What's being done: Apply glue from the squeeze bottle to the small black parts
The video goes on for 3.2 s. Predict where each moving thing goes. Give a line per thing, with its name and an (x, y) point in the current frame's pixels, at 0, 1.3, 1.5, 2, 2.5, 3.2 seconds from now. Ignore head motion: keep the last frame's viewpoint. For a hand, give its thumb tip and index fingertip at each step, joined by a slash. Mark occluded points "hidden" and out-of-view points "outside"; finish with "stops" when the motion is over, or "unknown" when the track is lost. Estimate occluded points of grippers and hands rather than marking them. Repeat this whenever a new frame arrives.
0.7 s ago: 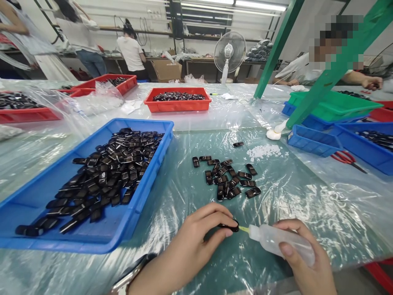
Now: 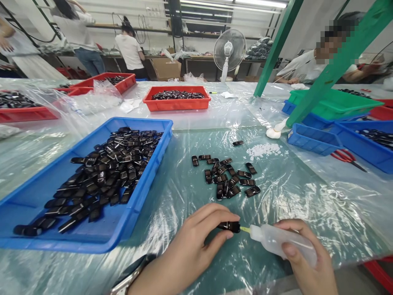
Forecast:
translucent squeeze glue bottle: (283, 243) (282, 242) (290, 237) (277, 180) (281, 178) (281, 178)
small black plastic part: (230, 226) (230, 223) (208, 197) (205, 191) (206, 192) (226, 213)
left hand: (231, 232)/(243, 223) (223, 226)/(242, 218) (204, 202)/(218, 192) (202, 194)/(209, 184) (203, 197)/(214, 186) (215, 216)/(228, 207)
right hand: (282, 233)/(277, 234) (284, 236)/(277, 231) (306, 234)/(287, 226) (271, 187)/(282, 175) (224, 208)/(207, 200) (232, 215)/(230, 220)

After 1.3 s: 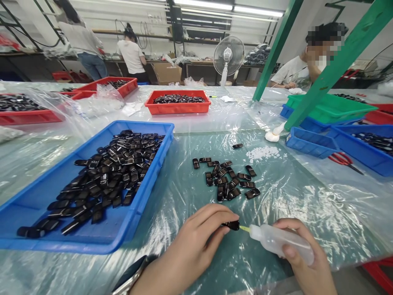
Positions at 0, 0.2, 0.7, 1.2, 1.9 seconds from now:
translucent squeeze glue bottle: (282, 243) (289, 238) (276, 182) (280, 180) (280, 180)
small black plastic part: (231, 225) (210, 198) (206, 193) (207, 195) (227, 214)
left hand: (224, 227)/(242, 220) (205, 204)/(220, 194) (204, 196)/(210, 186) (205, 199)/(215, 188) (216, 217)/(229, 208)
right hand: (283, 237)/(277, 232) (304, 234)/(286, 228) (270, 189)/(281, 178) (224, 210)/(207, 203) (233, 216)/(231, 221)

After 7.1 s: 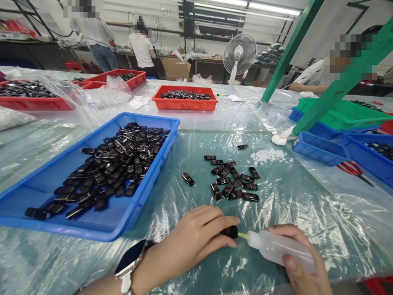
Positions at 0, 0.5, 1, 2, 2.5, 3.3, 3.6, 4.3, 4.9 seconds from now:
translucent squeeze glue bottle: (281, 250) (280, 249) (278, 246) (278, 239) (279, 241) (277, 241) (277, 240) (278, 243) (279, 244)
small black plastic part: (230, 232) (229, 231) (228, 228) (227, 217) (228, 220) (228, 220) (228, 220) (226, 217) (227, 221)
left hand: (238, 246)/(241, 224) (238, 243)/(241, 224) (237, 240)/(240, 221) (225, 221)/(237, 213) (224, 222)/(239, 211) (224, 223)/(241, 211) (224, 223)/(241, 211) (223, 221)/(238, 209) (223, 223)/(241, 212)
right hand: (285, 250)/(271, 235) (282, 246)/(269, 235) (279, 244)/(267, 235) (275, 236)/(267, 232) stops

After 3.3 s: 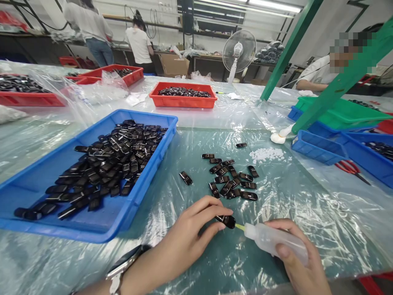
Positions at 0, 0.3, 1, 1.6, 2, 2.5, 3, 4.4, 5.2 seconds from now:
translucent squeeze glue bottle: (276, 242) (276, 242) (277, 244) (278, 246) (278, 245) (321, 204) (295, 198) stops
small black plastic part: (226, 220) (226, 220) (224, 217) (225, 221) (226, 222) (207, 193) (210, 199) (227, 221) hidden
left hand: (222, 223)/(239, 211) (222, 223)/(240, 211) (221, 221)/(237, 208) (220, 223)/(239, 212) (222, 224)/(240, 216) (205, 196)/(214, 189) (209, 201)/(216, 195) (219, 223)/(236, 219) (151, 190)/(175, 159)

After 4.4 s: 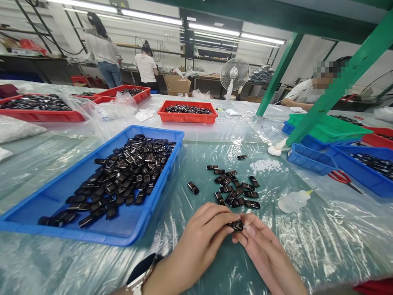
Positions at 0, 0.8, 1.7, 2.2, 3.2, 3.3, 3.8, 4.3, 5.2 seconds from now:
translucent squeeze glue bottle: (294, 202) (294, 202) hidden hidden (282, 245) stops
small black plastic part: (193, 188) (193, 188) (221, 213) (227, 223) (234, 234) stops
left hand: (229, 227)/(244, 222) (170, 196)/(191, 169) (228, 219)/(229, 210) (235, 231)/(232, 223) (240, 240)/(250, 228) (240, 241)/(251, 226) (241, 242)/(251, 227) (241, 241)/(249, 224) (240, 240)/(251, 227)

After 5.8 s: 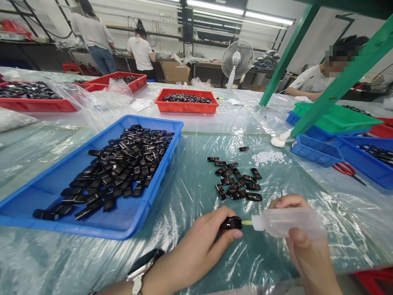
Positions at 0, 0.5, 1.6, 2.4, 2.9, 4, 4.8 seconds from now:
translucent squeeze glue bottle: (287, 223) (287, 219) (291, 227) (295, 232) (296, 232) (294, 228) (301, 192)
small black plastic part: (232, 224) (232, 228) (235, 223) (238, 224) (238, 225) (240, 228) (219, 198)
left hand: (239, 228)/(236, 232) (241, 233)/(238, 240) (237, 230)/(242, 231) (233, 228)/(247, 217) (234, 230)/(248, 219) (235, 231)/(248, 219) (220, 202)/(225, 194)
right hand: (291, 225)/(278, 210) (289, 208)/(278, 205) (295, 219)/(286, 212) (304, 223)/(289, 219) (304, 222)/(289, 219) (300, 217)/(284, 222) (296, 194)/(305, 188)

